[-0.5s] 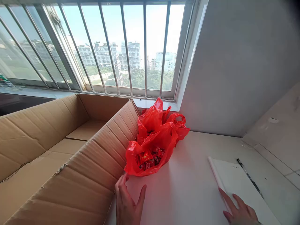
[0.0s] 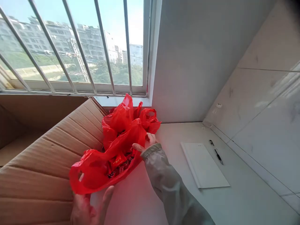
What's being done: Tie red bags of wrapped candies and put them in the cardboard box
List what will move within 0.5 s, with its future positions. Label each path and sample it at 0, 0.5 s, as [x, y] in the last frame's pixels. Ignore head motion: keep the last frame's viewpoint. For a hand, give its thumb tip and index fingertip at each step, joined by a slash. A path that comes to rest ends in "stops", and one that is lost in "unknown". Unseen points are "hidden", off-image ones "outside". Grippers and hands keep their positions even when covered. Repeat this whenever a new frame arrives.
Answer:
red plastic bag of candies: [115, 161] [140, 166]
right hand: [134, 146]/[143, 135] [164, 156]/[165, 157]

